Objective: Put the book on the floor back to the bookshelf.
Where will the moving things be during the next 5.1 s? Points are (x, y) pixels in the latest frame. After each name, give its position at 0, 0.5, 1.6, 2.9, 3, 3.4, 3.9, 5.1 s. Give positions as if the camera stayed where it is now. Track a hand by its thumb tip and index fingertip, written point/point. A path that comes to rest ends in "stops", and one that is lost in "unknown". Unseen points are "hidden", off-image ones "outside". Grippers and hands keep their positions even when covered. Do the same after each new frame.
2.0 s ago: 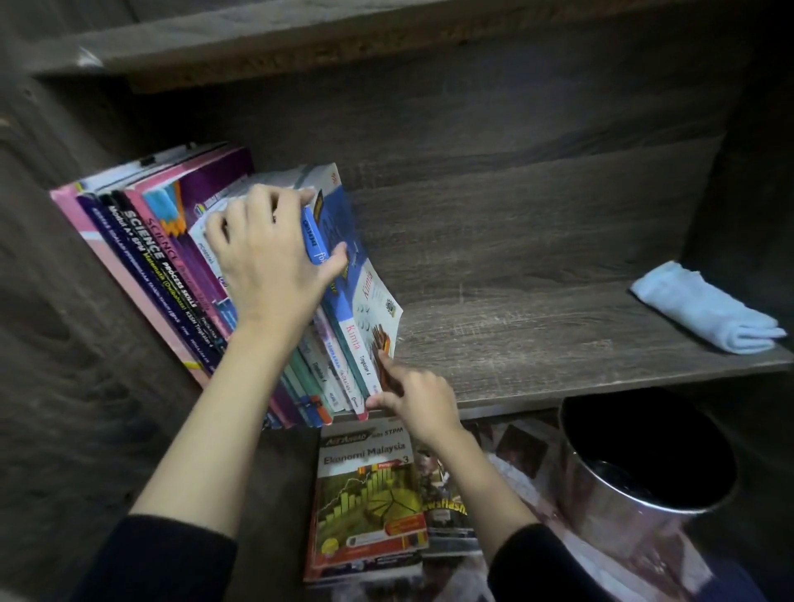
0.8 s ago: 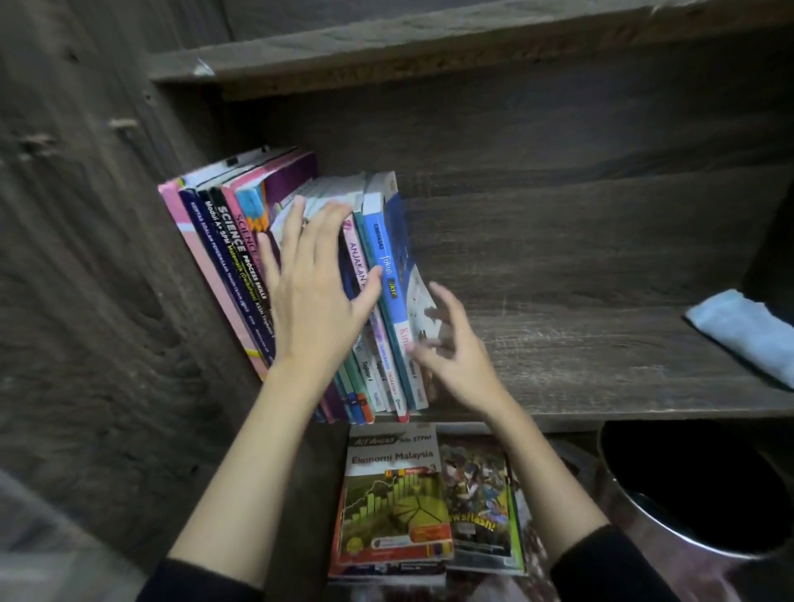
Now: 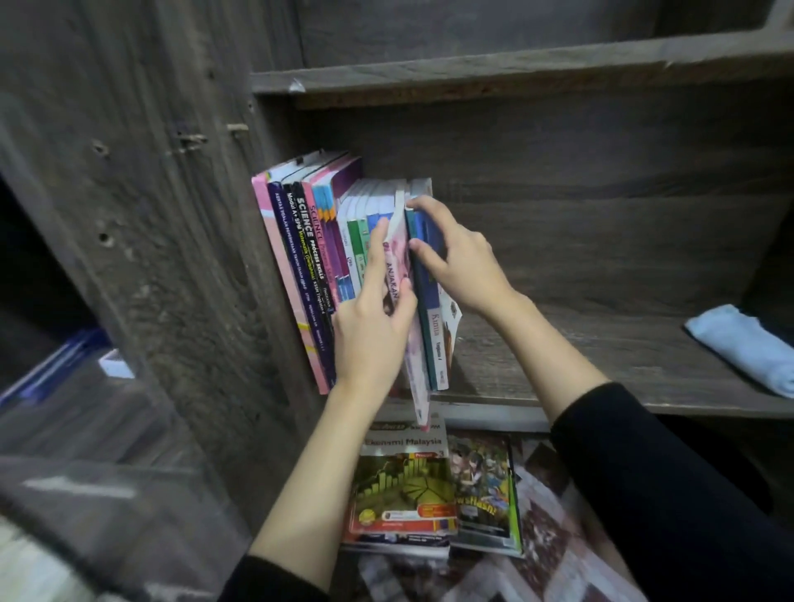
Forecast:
pink Anjakan Prima mathematics book: (404, 304) (400, 301) (302, 422) (330, 370) (342, 363) (373, 277) (379, 306) (388, 296)
blue and white Kimia book: (433, 304) (432, 309) (429, 315) (451, 305) (451, 306) (450, 307) (451, 313) (436, 297)
left hand: (405, 279)/(373, 215) (409, 326)/(363, 281) (250, 404)/(214, 317) (299, 284)/(260, 194) (309, 267)/(265, 174) (349, 192)/(305, 113) (379, 310)/(343, 268) (400, 331)/(375, 295)
right hand: (412, 241)/(409, 201) (411, 240)/(408, 202) (387, 252)/(370, 201) (414, 247)/(411, 202) (414, 247)/(411, 203) (415, 248)/(413, 200) (412, 251)/(405, 203) (423, 315)/(431, 279)

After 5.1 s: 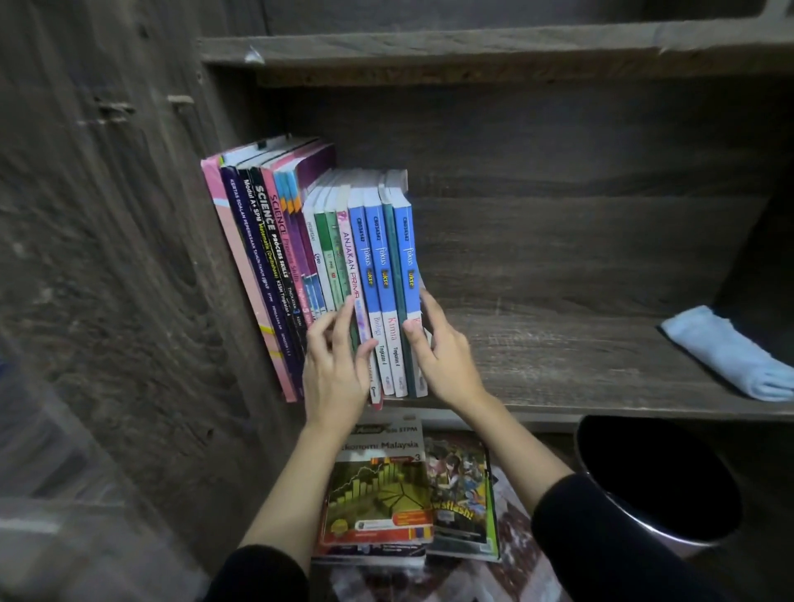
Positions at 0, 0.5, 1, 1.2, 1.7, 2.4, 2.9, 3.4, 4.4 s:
pink Anjakan Prima mathematics book: (359, 298) (356, 292) (355, 287) (378, 363) stops
teal Strategi PdP workbook: (401, 298) (401, 298) (401, 298) (401, 298) (401, 298) (401, 309) (398, 300) (382, 300) (235, 421)
blue and white Kimia book: (413, 298) (411, 298) (413, 296) (411, 298) (410, 300) (412, 300) (409, 277) (409, 289) (405, 302)
left hand: (373, 333)/(347, 295) (372, 331)/(352, 294) (372, 330)/(357, 306) (365, 304)/(349, 285) (385, 211)/(382, 184) (375, 217)/(380, 188) (405, 282)/(375, 252) (398, 309)/(366, 288) (227, 333)/(187, 229)
right hand: (398, 317)/(408, 278) (403, 320)/(412, 284) (404, 320)/(411, 287) (395, 315)/(413, 264) (403, 274)/(405, 235) (407, 273)/(409, 242) (409, 280)/(410, 243) (409, 276)/(409, 239) (389, 278)/(399, 198)

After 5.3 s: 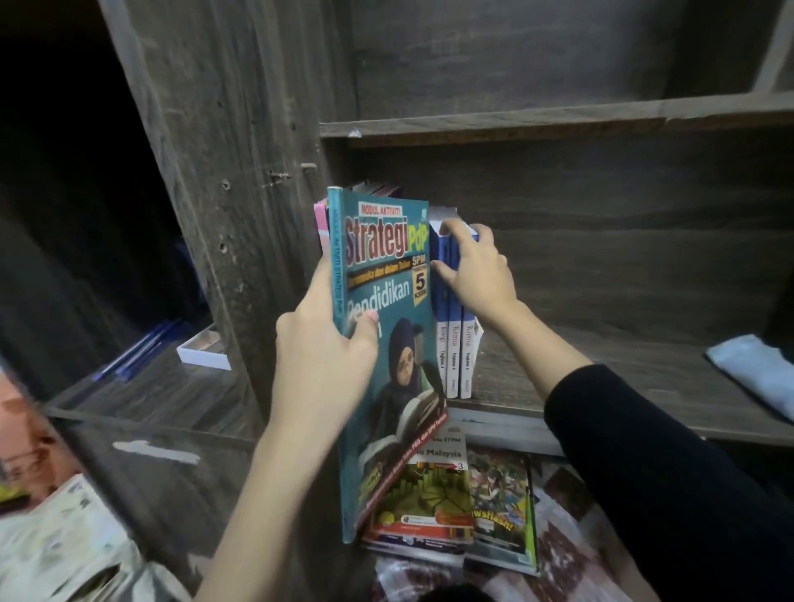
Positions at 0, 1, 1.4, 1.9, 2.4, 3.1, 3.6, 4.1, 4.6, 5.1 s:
teal Strategi PdP workbook: (390, 348) (427, 290) (419, 308) (427, 319) (425, 313) stops
left hand: (371, 307)/(353, 247) (414, 281)/(393, 216) (422, 316)/(398, 287) (442, 327)/(413, 292) (430, 338)/(419, 331) (429, 346)/(422, 341) (431, 345)/(422, 341) (395, 434)/(396, 441) (393, 499)/(380, 492) (396, 507)/(375, 502)
right hand: (437, 256)/(445, 227) (444, 258)/(455, 227) (435, 259)/(443, 226) (437, 271)/(460, 225) (456, 383)/(463, 321) (454, 392)/(461, 341) (454, 394)/(464, 338) (463, 455)/(466, 463) (463, 491)/(482, 504) (459, 517)/(458, 524)

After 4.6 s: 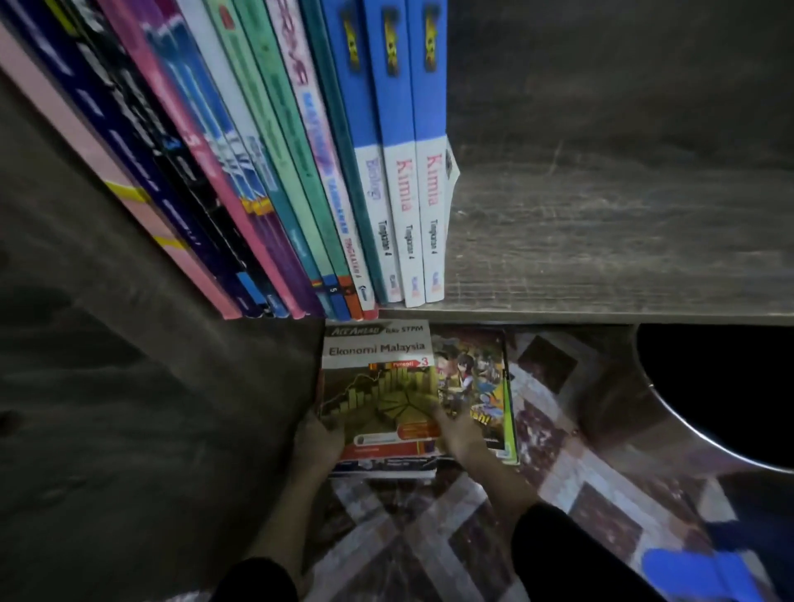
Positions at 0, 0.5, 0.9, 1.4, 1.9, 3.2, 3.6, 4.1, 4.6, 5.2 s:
Ekonomi Malaysia textbook: (378, 391) (391, 397) (402, 405) (416, 417) (428, 414) outside (734, 301) (746, 276) outside (681, 396)
blue and white Fokus Fizik book: hidden hidden hidden hidden (440, 491) outside (719, 448) (669, 403) outside (769, 259)
orange Superb Matematik book: hidden hidden hidden hidden (439, 482) outside (766, 453) (711, 399) outside (701, 386)
left hand: (340, 418)/(324, 408) (347, 426)/(319, 420) (368, 420)/(321, 430) (377, 425)/(373, 445) (386, 416)/(386, 427) (706, 347)/(614, 360) (640, 288)/(575, 312) (647, 263)/(640, 302) outside (651, 247)/(605, 269)
right hand: (430, 396)/(453, 401) (427, 426)/(426, 435) (425, 429)/(425, 443) (444, 445)/(448, 447) (464, 428)/(466, 429) outside outside/(791, 343) (684, 387)/(775, 291) outside (784, 305)/outside

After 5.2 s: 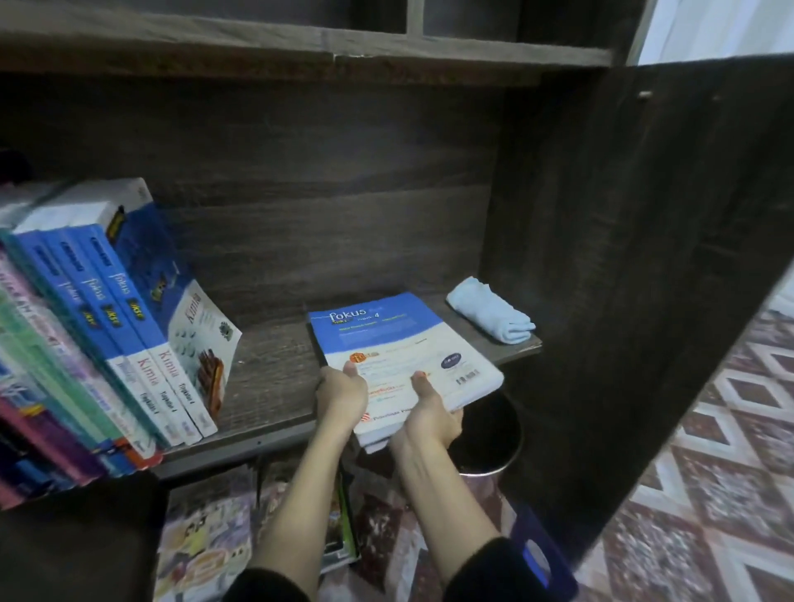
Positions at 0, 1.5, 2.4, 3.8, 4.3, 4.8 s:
blue and white Fokus Fizik book: (399, 354) (375, 357) (138, 285) (140, 312) (143, 313) (160, 315)
orange Superb Matematik book: (375, 436) (403, 361) stops
left hand: (345, 361)/(336, 378) (314, 366)/(307, 376) (188, 217)/(78, 129) (153, 280)/(115, 204) (149, 277)/(107, 202) (115, 317)/(60, 192)
right hand: (405, 377)/(429, 377) (405, 369)/(418, 352) (227, 394)/(231, 344) (222, 439)/(220, 376) (223, 437)/(222, 371) (179, 435)/(223, 357)

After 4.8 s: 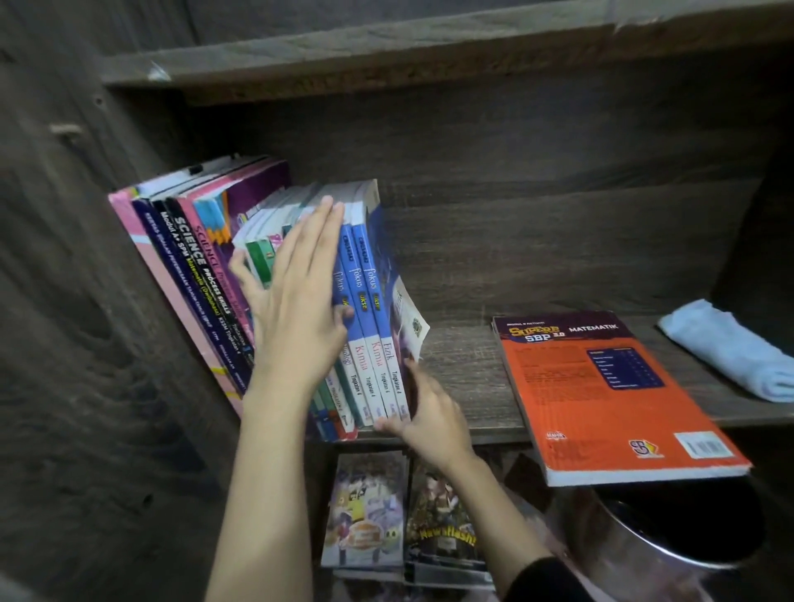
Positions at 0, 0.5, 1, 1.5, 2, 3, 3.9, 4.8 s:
blue and white Fokus Fizik book: (391, 310) (389, 312) (441, 315) stops
orange Superb Matematik book: (605, 395) (605, 395) (605, 395) (586, 395) (584, 390) (565, 341) (410, 301) (404, 316)
left hand: (348, 305)/(332, 195) (339, 308)/(326, 200) (434, 235)/(439, 194) (520, 383)/(496, 400) (545, 400)/(517, 408) (482, 364)/(489, 387) (407, 232)/(405, 176) (416, 304)/(382, 210)
right hand: (372, 417)/(410, 351) (372, 414)/(409, 352) (508, 362)/(487, 339) (655, 383)/(695, 390) (635, 395)/(685, 400) (604, 353)/(616, 304) (401, 391)/(412, 323) (410, 440)/(409, 365)

